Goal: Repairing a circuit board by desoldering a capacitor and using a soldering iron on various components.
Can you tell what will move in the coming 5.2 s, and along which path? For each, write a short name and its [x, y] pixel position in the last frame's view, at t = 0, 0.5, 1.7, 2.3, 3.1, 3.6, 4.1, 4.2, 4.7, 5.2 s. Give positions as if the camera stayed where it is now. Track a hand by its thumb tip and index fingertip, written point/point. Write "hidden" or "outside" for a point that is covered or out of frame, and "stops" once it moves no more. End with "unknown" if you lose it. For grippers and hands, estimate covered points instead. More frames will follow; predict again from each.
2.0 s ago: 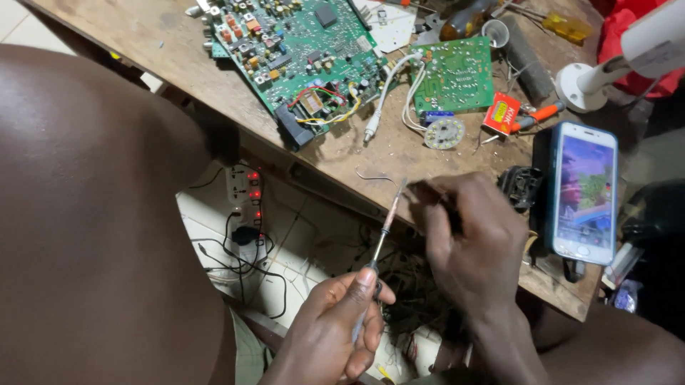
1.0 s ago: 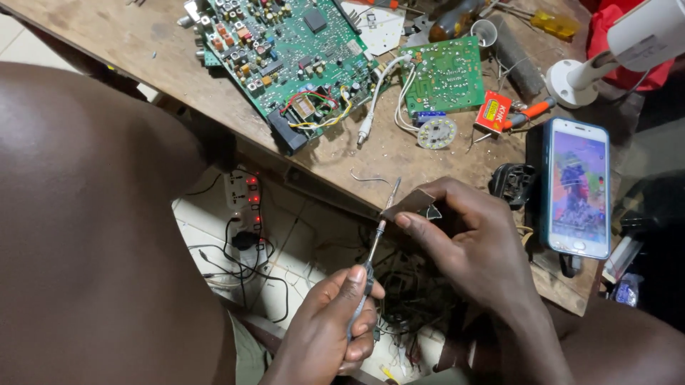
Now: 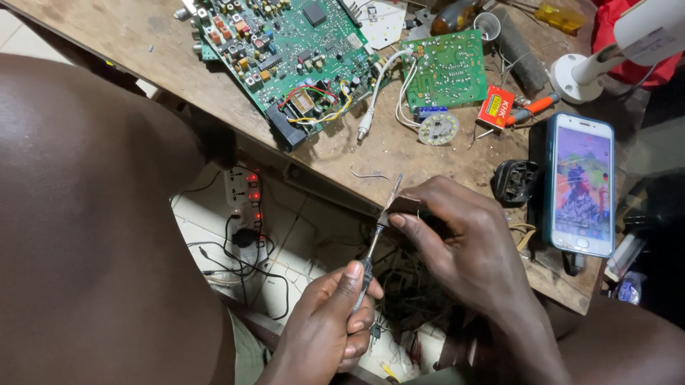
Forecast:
folded brown sandpaper: [404, 206] [399, 207] [418, 186] [426, 191] [400, 204] [397, 203] [408, 194] [407, 201] [393, 205] [405, 206]
left hand: [351, 265]/[373, 295] [352, 265]/[373, 294] [353, 267]/[377, 296] [352, 266]/[387, 275] [352, 270]/[379, 297] [355, 269]/[377, 298] [354, 266]/[379, 297] [356, 267]/[379, 296] [356, 266]/[377, 301] [343, 260]/[374, 295]
right hand: [401, 226]/[398, 209] [396, 223]/[396, 209] [414, 196]/[424, 185] [414, 214]/[416, 203] [394, 223]/[401, 213] [392, 219]/[400, 212] [400, 207]/[408, 198] [398, 216]/[404, 213] [390, 220]/[391, 211] [402, 226]/[402, 215]

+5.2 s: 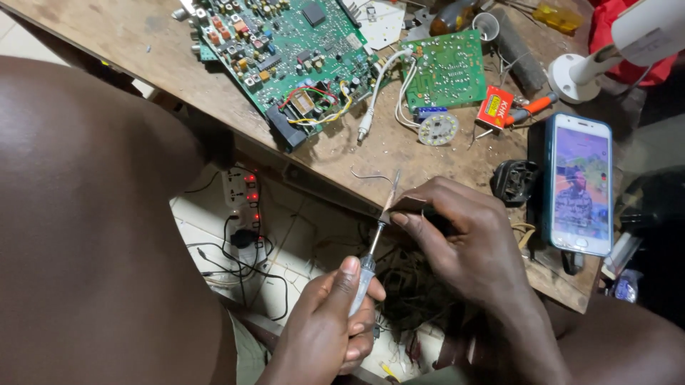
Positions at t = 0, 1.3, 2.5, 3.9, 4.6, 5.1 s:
folded brown sandpaper: [407, 206] [417, 205] [420, 203] [422, 204] [401, 211] [410, 212]
left hand: [345, 260]/[376, 295] [349, 261]/[379, 298] [341, 260]/[370, 295] [347, 258]/[365, 302] [348, 255]/[365, 300] [358, 264]/[366, 303]
right hand: [404, 226]/[404, 216] [409, 226]/[410, 218] [417, 221]/[422, 215] [412, 228]/[413, 221] [393, 231]/[391, 218] [401, 232]/[404, 227]

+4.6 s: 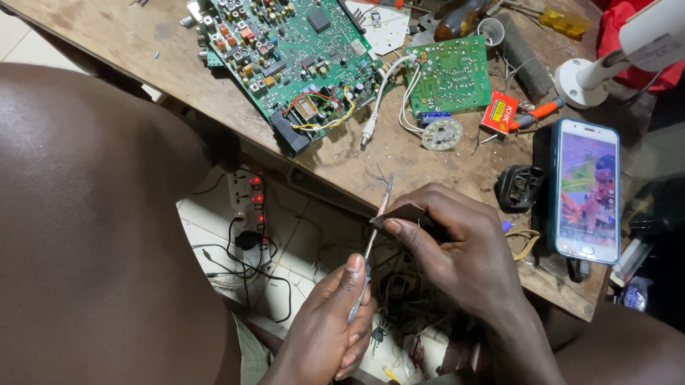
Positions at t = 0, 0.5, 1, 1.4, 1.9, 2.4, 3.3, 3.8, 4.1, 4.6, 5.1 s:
soldering iron with translucent handle: [365, 260] [369, 259] [378, 267] [345, 254] [379, 270] [376, 271] stops
folded brown sandpaper: [402, 213] [411, 213] [462, 191] [468, 188] [438, 203] [413, 221] [422, 230] [420, 218] [413, 222] [433, 230] [421, 202]
left hand: [350, 256]/[366, 301] [360, 265]/[367, 304] [371, 272]/[373, 314] [336, 257]/[349, 301] [368, 274]/[373, 320] [361, 269]/[377, 313] [355, 264]/[375, 310] [351, 263]/[392, 307] [350, 264]/[396, 303] [348, 265]/[393, 304] [348, 263]/[386, 301]
right hand: [394, 232]/[392, 219] [402, 233]/[405, 228] [444, 208]/[444, 204] [448, 206]/[449, 206] [427, 223]/[427, 223] [404, 243]/[408, 235] [427, 245]/[426, 237] [415, 239]/[413, 226] [404, 242]/[407, 233] [427, 248]/[432, 238] [412, 221]/[417, 219]

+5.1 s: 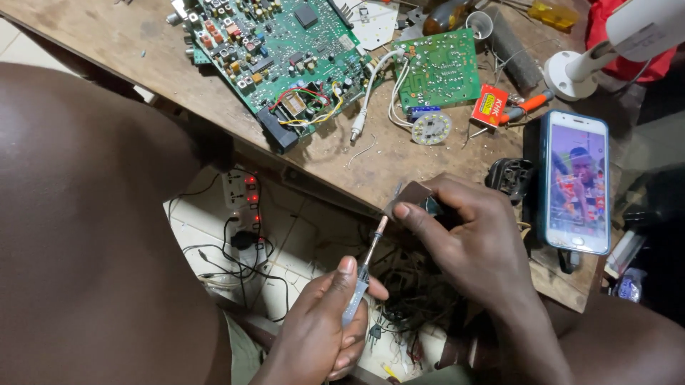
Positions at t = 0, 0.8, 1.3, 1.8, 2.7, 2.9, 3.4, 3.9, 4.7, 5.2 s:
soldering iron with translucent handle: [365, 266] [366, 268] [373, 273] [375, 263] [464, 215] [471, 210] [480, 322] [463, 310] [387, 225] [383, 231]
folded brown sandpaper: [412, 197] [434, 174] hidden hidden [455, 299] [455, 293] hidden hidden [377, 281] [424, 314]
left hand: [341, 260]/[379, 297] [344, 263]/[379, 299] [352, 268]/[383, 304] [357, 288]/[384, 274] [289, 257]/[288, 248] [248, 253]/[240, 247] [212, 208]/[203, 214] [210, 203]/[214, 196] [389, 229]/[402, 244] [381, 240]/[395, 265]
right hand: [404, 216]/[409, 214] [421, 184]/[429, 179] unknown

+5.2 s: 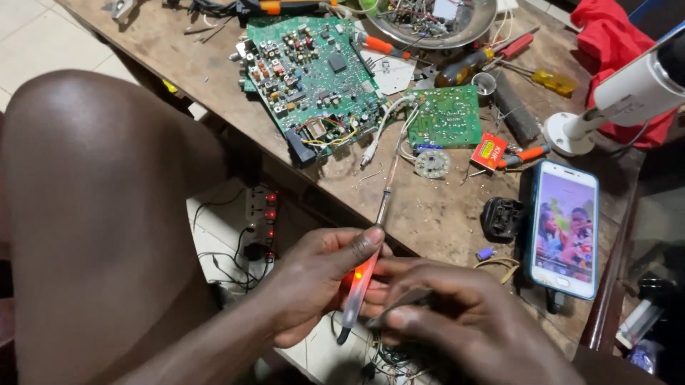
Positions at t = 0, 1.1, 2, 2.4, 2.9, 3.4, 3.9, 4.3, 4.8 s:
soldering iron with translucent handle: [378, 227] [377, 265] [377, 265] [375, 265] [373, 263] [373, 265] [377, 266] [377, 264] [381, 260]
folded brown sandpaper: [405, 302] [435, 189] [439, 179] [436, 185] [438, 179] [438, 186] [438, 180] [447, 181] [436, 191]
left hand: [376, 236]/[387, 263] [381, 272]/[375, 301] [384, 280]/[366, 298] [379, 279]/[366, 300] [378, 280]/[357, 309] [378, 280]/[363, 311] [378, 266]/[377, 305] [375, 263]/[364, 311] [371, 259]/[364, 301]
right hand: [399, 319]/[389, 323] [427, 202]/[435, 198] [427, 193]/[443, 205] [425, 201]/[433, 199] [431, 194]/[443, 194] [424, 203]/[436, 204] [430, 195]/[443, 191] [434, 197]/[445, 200] [426, 207]/[434, 205]

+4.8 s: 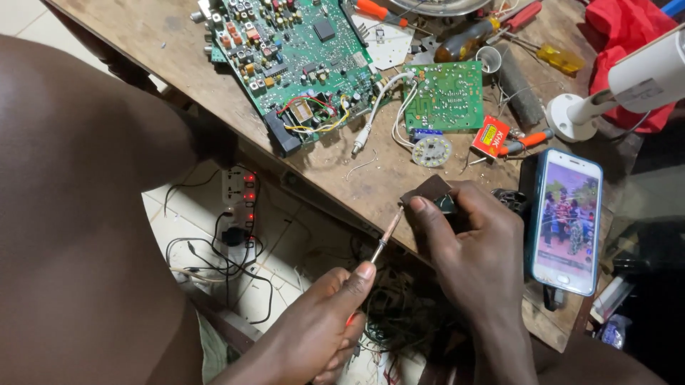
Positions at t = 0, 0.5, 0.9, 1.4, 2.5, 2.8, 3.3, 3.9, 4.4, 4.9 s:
folded brown sandpaper: [430, 191] [432, 186] [426, 193] [432, 190] [419, 201] [429, 193] [424, 187] [416, 196] [411, 206] [432, 191]
left hand: [360, 263]/[353, 308] [360, 271]/[363, 304] [355, 263]/[360, 314] [352, 263]/[375, 310] [352, 265]/[376, 304] [349, 265]/[376, 301] [349, 264]/[376, 301] [355, 265]/[378, 302] [352, 265]/[374, 298] [347, 258]/[369, 300]
right hand: [419, 208]/[427, 205] [419, 202]/[426, 199] [422, 205]/[429, 203] [420, 205]/[428, 203] [413, 217]/[420, 209] [414, 209]/[423, 207] [416, 202]/[426, 199] [411, 210]/[421, 206] [408, 216]/[417, 219] [419, 205]/[431, 199]

